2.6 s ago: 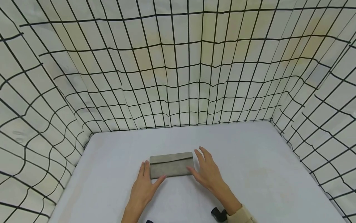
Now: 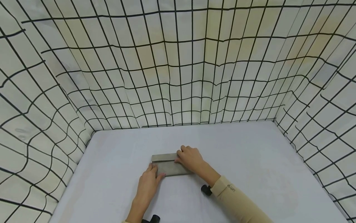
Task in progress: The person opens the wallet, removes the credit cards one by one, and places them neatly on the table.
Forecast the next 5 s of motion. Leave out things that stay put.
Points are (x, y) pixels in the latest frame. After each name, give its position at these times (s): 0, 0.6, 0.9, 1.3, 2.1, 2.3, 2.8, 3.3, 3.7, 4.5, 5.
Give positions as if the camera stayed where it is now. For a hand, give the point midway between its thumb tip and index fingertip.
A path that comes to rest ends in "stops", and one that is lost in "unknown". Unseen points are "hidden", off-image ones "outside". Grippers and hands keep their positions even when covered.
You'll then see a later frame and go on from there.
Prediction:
right hand: (171, 157) (172, 157) (171, 157) (171, 157) (173, 151) (172, 150) (173, 144) (177, 145) (178, 147) stops

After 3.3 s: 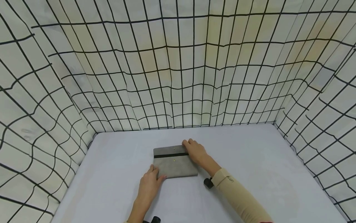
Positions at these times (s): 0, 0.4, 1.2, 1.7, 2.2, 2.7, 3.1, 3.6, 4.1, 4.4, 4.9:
left hand: (155, 171) (155, 171) (155, 171) (154, 168) (150, 159) (149, 158) (148, 157) (147, 156) (146, 158) (144, 161) (144, 168)

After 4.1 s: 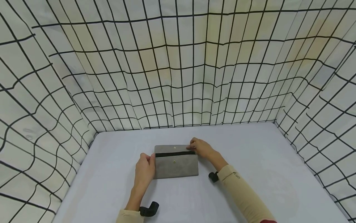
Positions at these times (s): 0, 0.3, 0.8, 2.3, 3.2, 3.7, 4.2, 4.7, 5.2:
gray folding wallet: (176, 161) (176, 161) (175, 162) (176, 169) stops
left hand: (146, 157) (145, 160) (145, 167) (149, 188) (149, 189) stops
right hand: (183, 149) (182, 149) (181, 148) (181, 150) (181, 150) (182, 151) (182, 152) (182, 159) (184, 170)

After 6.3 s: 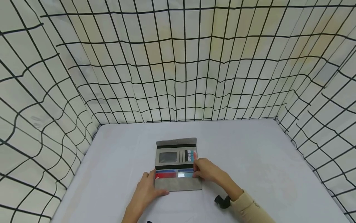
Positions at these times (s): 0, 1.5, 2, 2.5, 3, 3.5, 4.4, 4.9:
gray folding wallet: (177, 164) (176, 156) stops
teal credit card: (187, 175) (187, 167) (187, 167) (187, 165) (187, 164) (187, 163) (191, 156) (196, 150)
left hand: (156, 179) (156, 171) stops
right hand: (187, 173) (186, 166) (186, 164) (186, 161) (186, 160) (187, 160) (191, 153) (195, 150)

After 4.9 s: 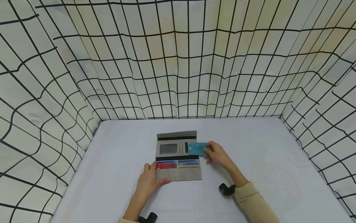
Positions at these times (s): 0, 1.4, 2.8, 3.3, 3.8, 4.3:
teal credit card: (198, 149) (207, 136) (204, 126) stops
right hand: (198, 148) (207, 136) (204, 128) (206, 126) (207, 125) (204, 128)

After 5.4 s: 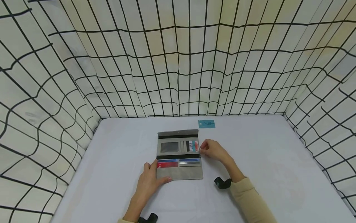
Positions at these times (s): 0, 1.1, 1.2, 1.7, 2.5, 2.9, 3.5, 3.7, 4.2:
right hand: (194, 150) (189, 161) (188, 161) (188, 161) (187, 161) (187, 160) (187, 156) (187, 155) (188, 158)

